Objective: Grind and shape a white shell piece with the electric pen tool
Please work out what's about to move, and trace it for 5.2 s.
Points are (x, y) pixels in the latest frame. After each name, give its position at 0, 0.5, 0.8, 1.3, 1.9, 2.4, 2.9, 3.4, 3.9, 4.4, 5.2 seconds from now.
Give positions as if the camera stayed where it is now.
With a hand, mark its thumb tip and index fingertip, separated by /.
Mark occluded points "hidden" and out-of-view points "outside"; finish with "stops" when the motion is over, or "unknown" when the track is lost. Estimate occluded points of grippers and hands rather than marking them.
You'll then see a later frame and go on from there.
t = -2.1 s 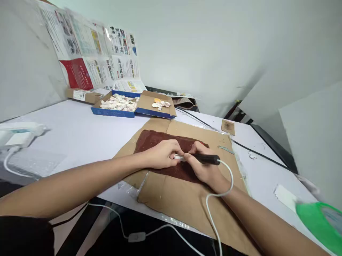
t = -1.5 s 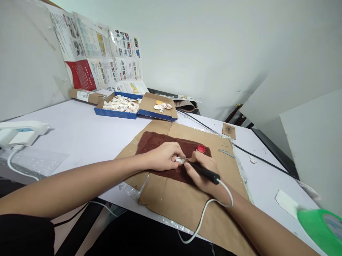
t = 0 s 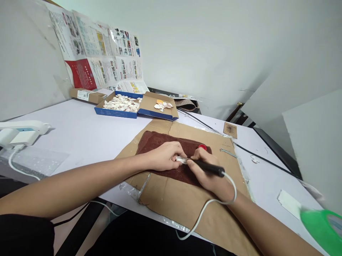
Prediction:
black electric pen tool: (206, 167) (199, 172) (199, 175) (209, 163) (208, 162) (207, 163) (198, 179) (209, 166) (200, 185) (192, 186) (208, 163)
right hand: (187, 158)/(195, 164) (184, 163)/(195, 167) (185, 165)/(195, 169) (189, 156)/(198, 162) (189, 155)/(198, 162) (188, 157)/(198, 164) (186, 165)/(192, 171) (191, 158)/(199, 164) (187, 170)/(188, 176) (183, 169)/(184, 176) (189, 158)/(201, 164)

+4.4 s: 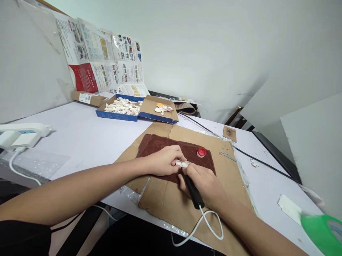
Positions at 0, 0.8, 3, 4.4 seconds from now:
black electric pen tool: (192, 190) (208, 167) (221, 163) (226, 160)
white power cord with inline switch: (179, 245) (179, 245) (179, 245) (152, 173)
left hand: (178, 166)/(184, 165) (176, 166)/(184, 166) (118, 233)/(123, 227) (127, 166)/(133, 160)
right hand: (183, 173)/(184, 179) (189, 162)/(201, 167) (203, 158)/(209, 164) (207, 154)/(214, 161)

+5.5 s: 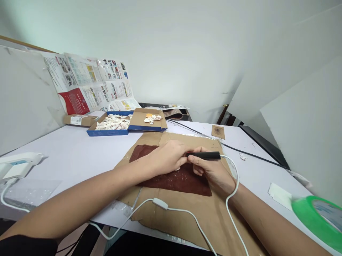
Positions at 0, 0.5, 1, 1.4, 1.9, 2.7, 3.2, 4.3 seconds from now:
black electric pen tool: (203, 155) (223, 137) (231, 142) (243, 135) (220, 146) (203, 167) (196, 167) (194, 167)
white power cord with inline switch: (160, 203) (160, 203) (160, 203) (171, 196) (197, 206) (193, 211) stops
left hand: (188, 157)/(195, 154) (208, 140)/(212, 140) (205, 154)/(198, 145) (163, 196)/(169, 196) (198, 211)/(194, 200) (172, 170)/(175, 167) (172, 172)/(172, 169) (168, 173)/(172, 170)
right hand: (186, 156)/(193, 158) (320, 138)/(330, 156) (229, 123)/(223, 137) (223, 122)/(234, 119) (200, 137)/(211, 140) (183, 165)/(187, 163) (180, 165)/(185, 167) (178, 165)/(185, 168)

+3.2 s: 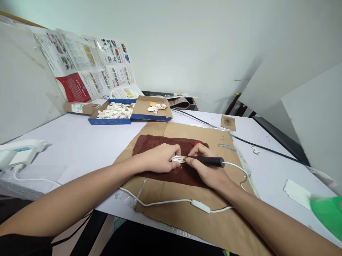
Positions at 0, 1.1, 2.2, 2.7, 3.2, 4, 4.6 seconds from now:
black electric pen tool: (205, 161) (202, 160) (199, 174) (198, 178) (196, 180) (203, 163) (204, 158)
right hand: (187, 157)/(193, 160) (185, 157)/(192, 161) (183, 165)/(193, 170) (182, 169)/(192, 172) (182, 170)/(190, 175) (184, 157)/(194, 162) (185, 154)/(194, 160)

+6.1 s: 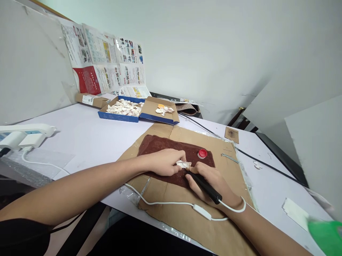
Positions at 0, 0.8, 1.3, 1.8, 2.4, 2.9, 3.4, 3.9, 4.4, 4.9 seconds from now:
black electric pen tool: (204, 185) (210, 171) (204, 170) (194, 188) (199, 190) (206, 187) (211, 176) (205, 168) (195, 190) (199, 193)
right hand: (189, 174)/(195, 180) (192, 164)/(199, 169) (188, 163)/(197, 170) (184, 172)/(186, 180) (187, 176)/(192, 185) (190, 176)/(196, 181) (193, 169)/(201, 173) (188, 162)/(196, 168) (183, 174)/(185, 182) (187, 178)/(189, 183)

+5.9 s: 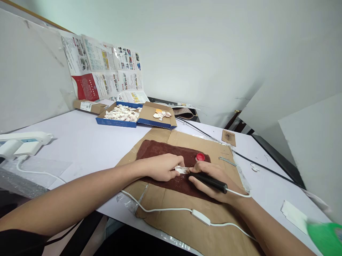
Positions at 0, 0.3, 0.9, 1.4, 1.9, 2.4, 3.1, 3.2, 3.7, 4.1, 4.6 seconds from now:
black electric pen tool: (208, 181) (202, 176) (193, 196) (196, 198) (197, 198) (200, 196) (205, 189) (206, 186) (196, 187) (194, 197) (199, 197)
right hand: (192, 177)/(199, 181) (185, 170)/(196, 176) (184, 182)/(183, 186) (185, 183)/(186, 188) (185, 183)/(186, 188) (187, 183)/(187, 187) (191, 180)/(195, 185) (191, 179)/(197, 184) (183, 175)/(189, 183) (184, 182)/(183, 187) (186, 183)/(186, 188)

